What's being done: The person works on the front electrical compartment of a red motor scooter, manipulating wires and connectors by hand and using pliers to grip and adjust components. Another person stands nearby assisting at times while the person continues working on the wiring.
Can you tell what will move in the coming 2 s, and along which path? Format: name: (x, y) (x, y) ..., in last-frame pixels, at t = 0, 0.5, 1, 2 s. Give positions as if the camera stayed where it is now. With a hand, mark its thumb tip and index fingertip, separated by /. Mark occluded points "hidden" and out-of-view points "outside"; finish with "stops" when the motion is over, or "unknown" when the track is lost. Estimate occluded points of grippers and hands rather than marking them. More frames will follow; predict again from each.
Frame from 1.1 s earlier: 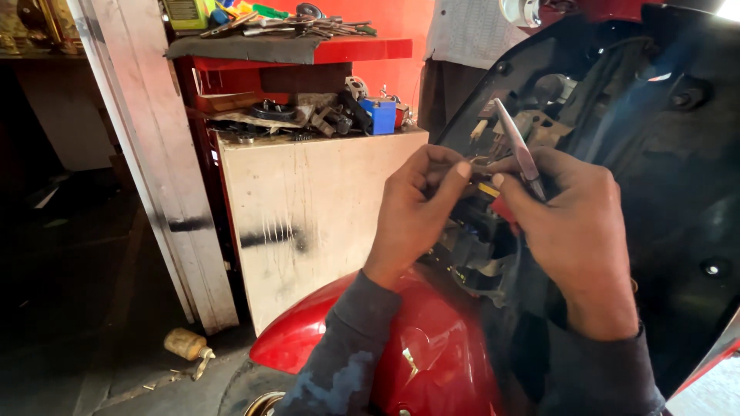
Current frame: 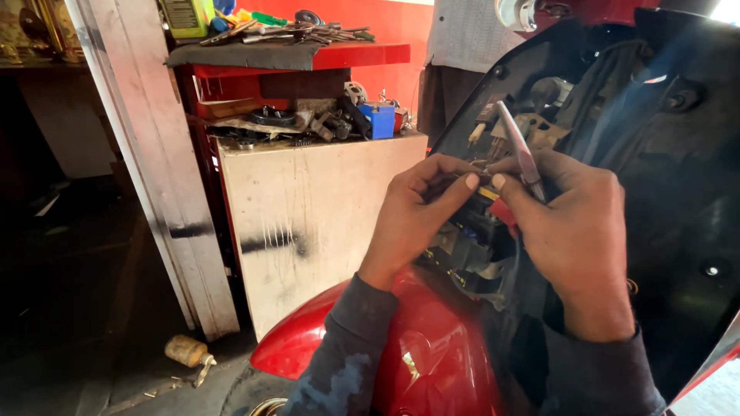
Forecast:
metal pliers with dark handles: (523, 156) (516, 158) (534, 158) (537, 163)
left hand: (474, 181)/(477, 176) (483, 184)/(483, 175) (487, 187)/(487, 179) (482, 194)/(477, 166)
right hand: (504, 180)/(501, 167) (506, 178)/(508, 165) (513, 182)/(516, 164) (510, 187)/(511, 173)

